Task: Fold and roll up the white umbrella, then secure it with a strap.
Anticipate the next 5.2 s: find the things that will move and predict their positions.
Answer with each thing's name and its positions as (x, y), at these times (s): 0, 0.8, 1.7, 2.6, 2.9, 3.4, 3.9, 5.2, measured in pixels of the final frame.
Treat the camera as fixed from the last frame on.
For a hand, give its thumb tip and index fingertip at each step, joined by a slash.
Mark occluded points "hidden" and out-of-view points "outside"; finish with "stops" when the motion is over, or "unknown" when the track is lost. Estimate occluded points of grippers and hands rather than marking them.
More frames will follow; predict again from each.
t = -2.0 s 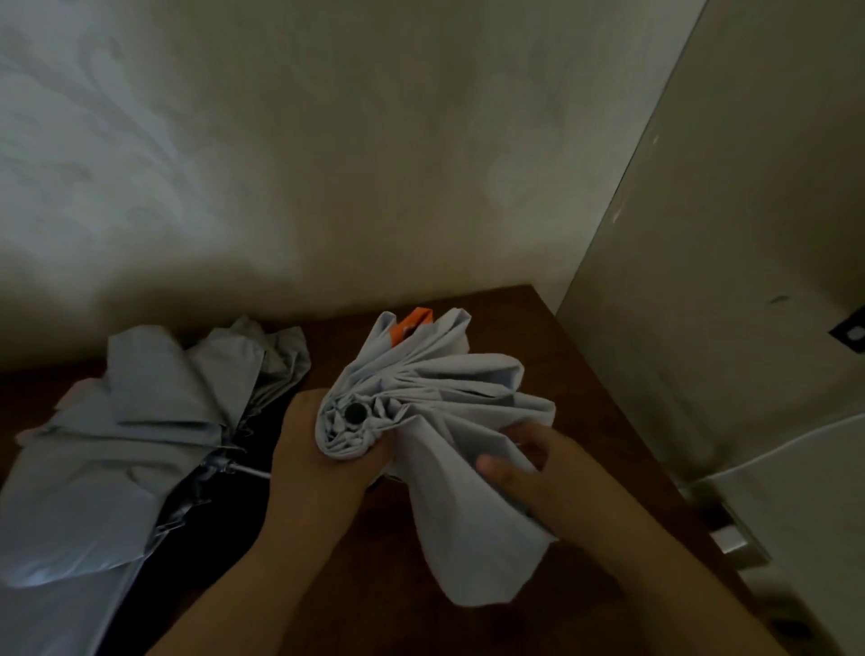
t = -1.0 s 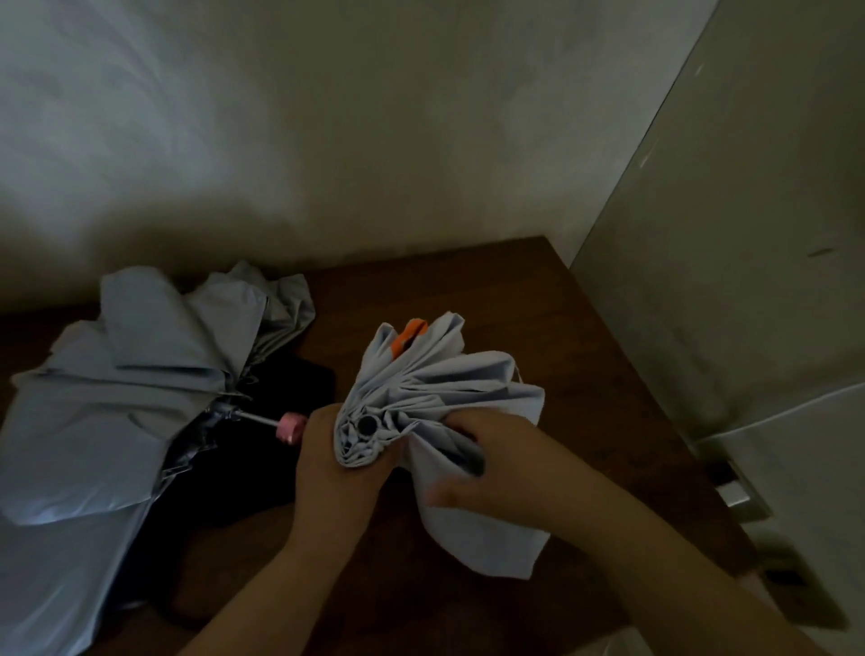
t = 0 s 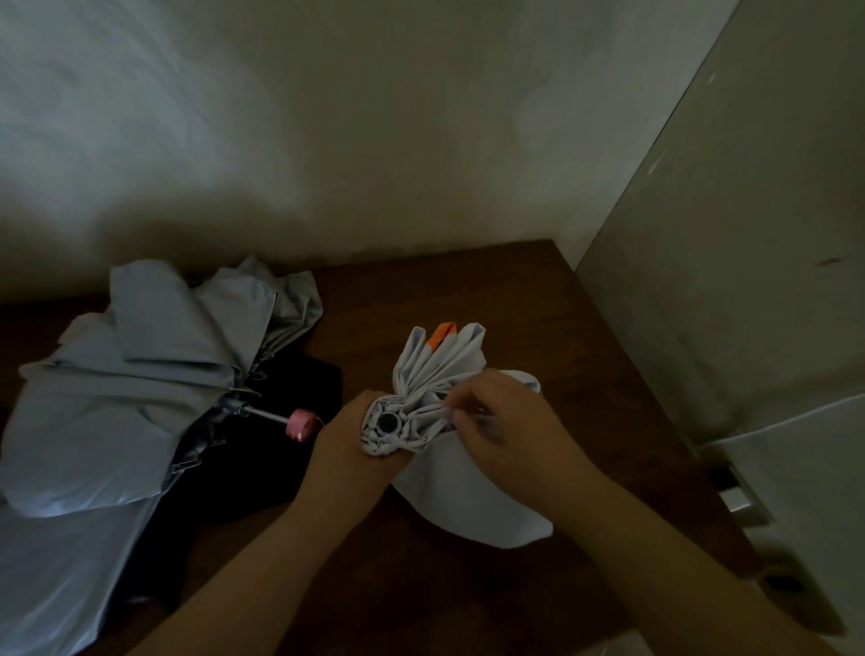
white folding umbrella with orange patch: (432, 426) (451, 448) (447, 453) (451, 470) (451, 473) (456, 476) (442, 476) (429, 461)
left hand: (417, 449)/(403, 417) (422, 444)/(411, 407) (429, 422)/(419, 373) (424, 416)/(424, 375) (430, 420)/(430, 379) (429, 431)/(435, 389) (425, 428)/(412, 365) (418, 427)/(389, 355)
right hand: (447, 412)/(436, 399) (427, 405)/(447, 418) (431, 421)/(413, 413) (443, 418)/(419, 406) (437, 421)/(403, 409) (457, 410)/(440, 403) (424, 422)/(392, 399) (396, 500)/(419, 400)

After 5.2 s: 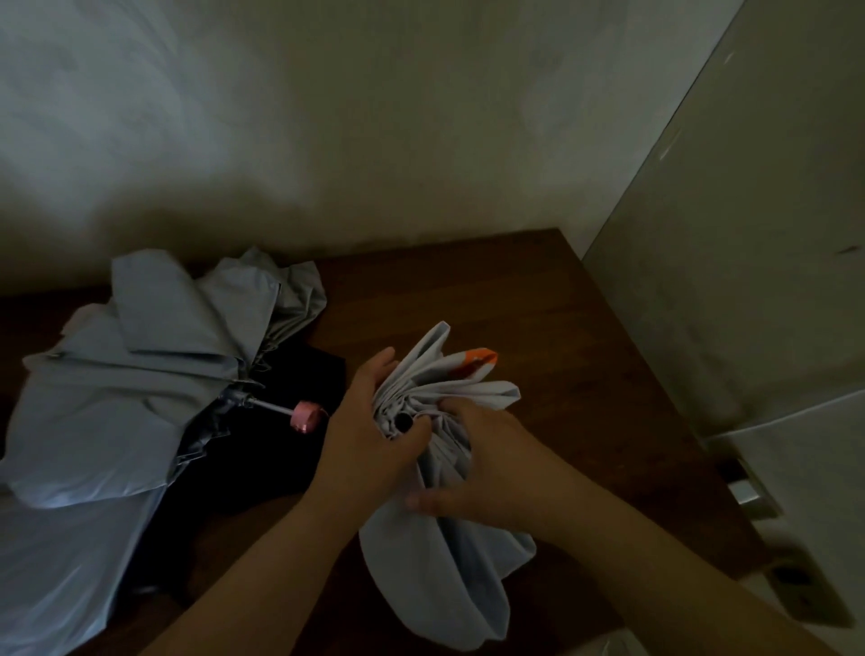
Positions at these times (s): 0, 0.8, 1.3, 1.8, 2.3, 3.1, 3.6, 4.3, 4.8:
white folding umbrella with orange patch: (435, 453) (422, 450) (421, 354) (427, 317) (452, 354) (460, 321) (466, 333) (444, 324) (450, 304)
left hand: (424, 419)/(394, 346) (403, 443)/(401, 398) (404, 327)/(388, 301) (433, 332)/(412, 305) (464, 359)/(423, 227) (477, 257)/(461, 245) (482, 263)/(487, 263) (426, 290)/(426, 270) (417, 321)/(402, 358)
right hand: (402, 493)/(425, 392) (423, 406)/(399, 376) (443, 377)/(447, 322) (415, 393)/(435, 297) (482, 358)/(472, 293) (483, 315)/(521, 247) (471, 329)/(511, 262) (458, 288)/(470, 286) (493, 259)/(513, 257)

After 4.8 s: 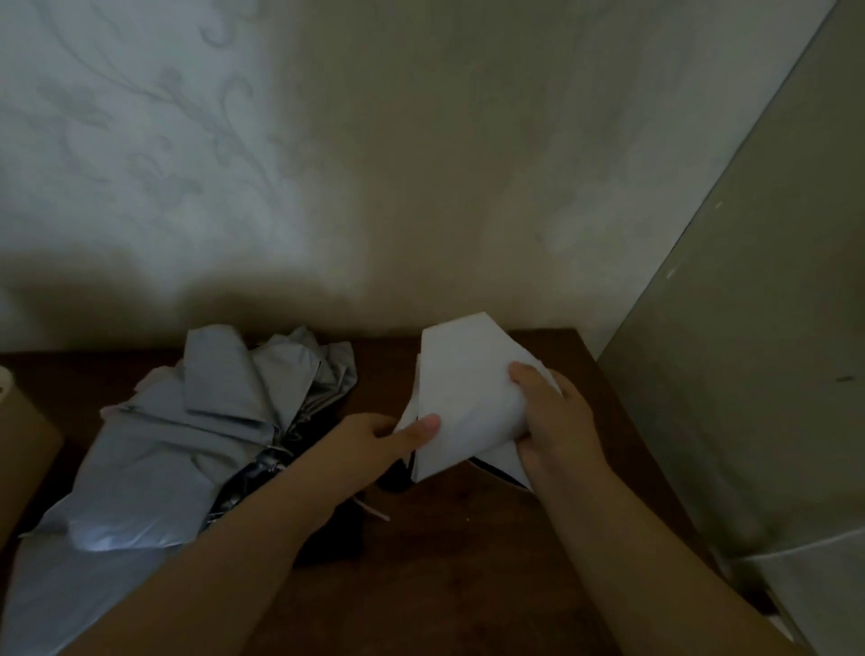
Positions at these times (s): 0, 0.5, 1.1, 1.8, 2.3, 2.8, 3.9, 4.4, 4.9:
white folding umbrella with orange patch: (466, 399) (471, 387) (450, 349) (405, 332) (390, 312) (376, 303) (377, 309) (382, 307) (383, 320)
left hand: (437, 412)/(420, 443) (424, 403)/(424, 432) (387, 379)/(393, 408) (370, 372)/(316, 391) (359, 332)/(341, 369) (332, 295)/(306, 361) (354, 316)/(287, 360) (367, 317)/(305, 353) (365, 314)/(295, 341)
right hand: (505, 364)/(523, 364) (525, 363)/(522, 359) (498, 291)/(511, 303) (467, 280)/(483, 285) (445, 264)/(450, 274) (429, 263)/(442, 283) (399, 283)/(431, 295) (390, 273)/(414, 272) (405, 282)/(417, 293)

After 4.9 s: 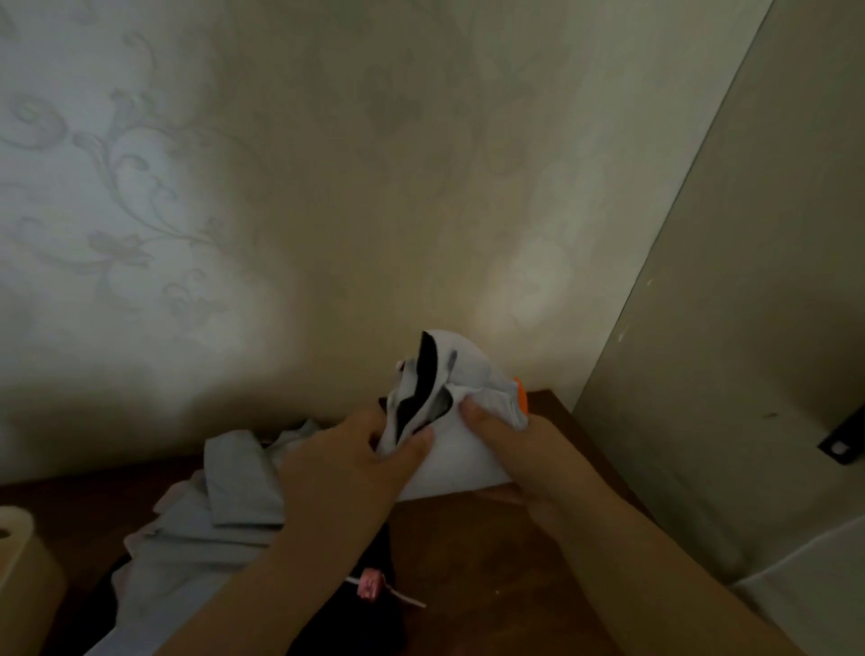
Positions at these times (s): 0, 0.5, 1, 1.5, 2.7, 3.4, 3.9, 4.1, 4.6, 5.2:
white folding umbrella with orange patch: (450, 426) (452, 426) (452, 422) (453, 430) (450, 461) (478, 514) (446, 479) (457, 484) (447, 487) (454, 481)
left hand: (432, 422)/(390, 455) (441, 421)/(419, 462) (447, 413)/(380, 468) (443, 418)/(381, 460) (452, 463)/(386, 492) (508, 497)/(498, 425) (459, 459)/(437, 461) (470, 468)/(450, 446) (483, 548)/(460, 417) (450, 506)/(441, 484)
right hand: (463, 394)/(468, 399) (465, 405)/(485, 415) (464, 390)/(477, 384) (470, 393)/(502, 415) (484, 421)/(479, 426) (471, 474)/(455, 465) (471, 547)/(458, 448) (463, 504)/(455, 450) (454, 516)/(457, 480) (455, 522)/(441, 468)

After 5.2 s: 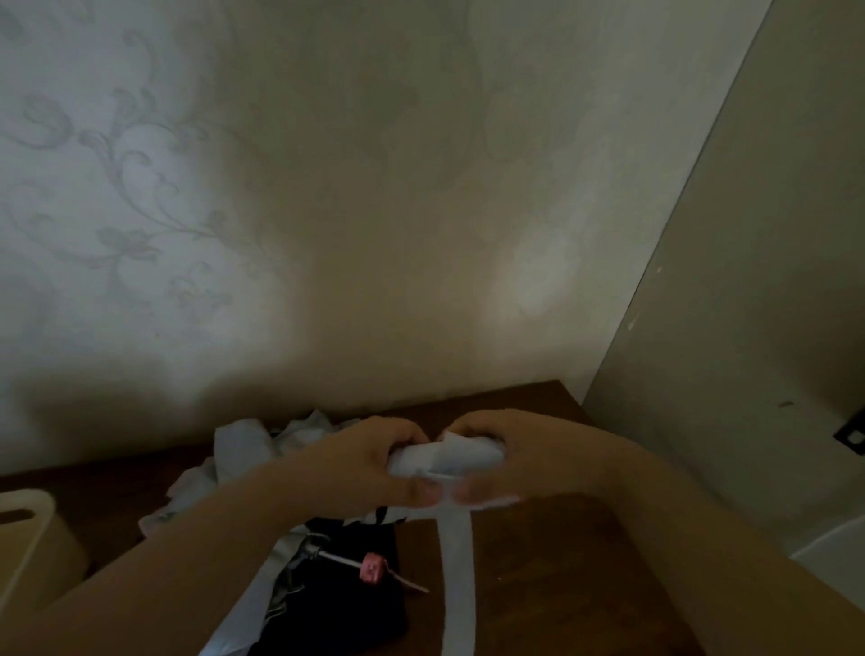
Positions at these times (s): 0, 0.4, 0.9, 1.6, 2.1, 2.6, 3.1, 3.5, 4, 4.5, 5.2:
white folding umbrella with orange patch: (446, 467) (399, 423) (378, 430) (427, 501) (433, 504) (421, 479) (424, 444) (401, 440) (421, 457) (420, 459) (354, 491)
left hand: (443, 491)/(435, 470) (435, 426)/(405, 423) (397, 428)/(376, 427) (431, 510)/(421, 514) (436, 620)/(429, 492) (434, 504)/(436, 472) (367, 523)/(396, 436) (405, 458)/(394, 402) (399, 508)/(401, 438) (407, 431)/(400, 420) (395, 485)/(363, 483)
right hand: (443, 505)/(433, 454) (436, 471)/(422, 487) (434, 490)/(419, 460) (414, 404)/(412, 402) (423, 442)/(436, 467) (438, 425)/(438, 425) (456, 450)/(463, 454) (440, 474)/(454, 478) (440, 421)/(460, 442) (431, 414)/(440, 373) (374, 438)/(389, 390)

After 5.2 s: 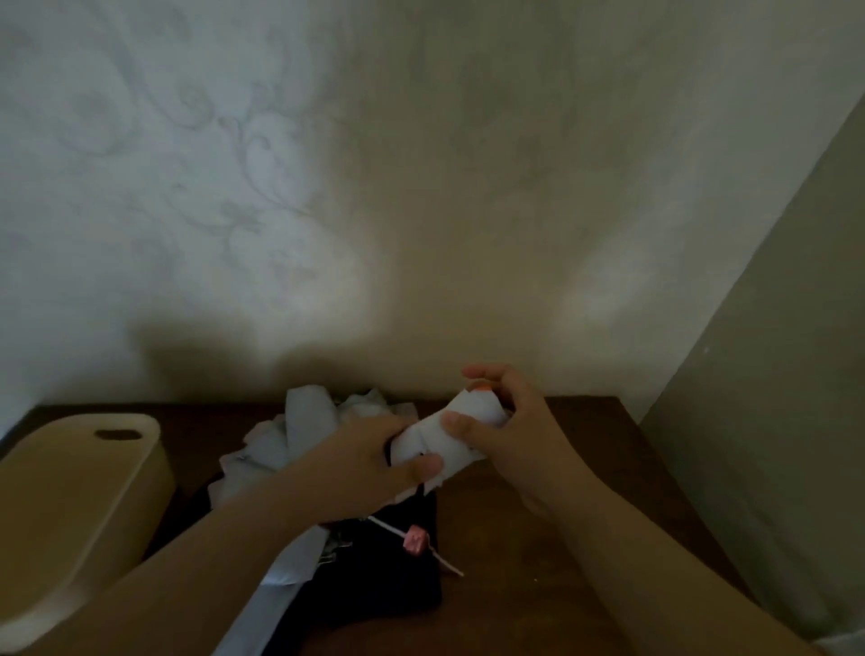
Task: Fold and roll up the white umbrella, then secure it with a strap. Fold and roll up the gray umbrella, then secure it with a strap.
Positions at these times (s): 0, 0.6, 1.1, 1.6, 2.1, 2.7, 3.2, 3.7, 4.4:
white folding umbrella with orange patch: (435, 444) (474, 537) (502, 498) (508, 533) stops
gray umbrella with pink handle: (286, 457) (286, 457) (286, 457) (293, 464) (360, 347) (418, 386) (436, 388) (463, 360) (464, 340)
left hand: (457, 457)/(425, 452) (458, 555)/(455, 509) (329, 564)/(335, 549) (273, 524)/(276, 535) (382, 375)/(309, 373) (408, 404)/(407, 419) (422, 402)/(434, 406) (429, 423)/(443, 449) (460, 413)/(471, 396)
right hand: (444, 409)/(462, 368) (445, 506)/(455, 493) (496, 513)/(515, 477) (372, 529)/(387, 551) (379, 490)/(377, 525) (460, 442)/(461, 464) (422, 410)/(423, 419) (440, 377)/(445, 371) (490, 375)/(474, 364)

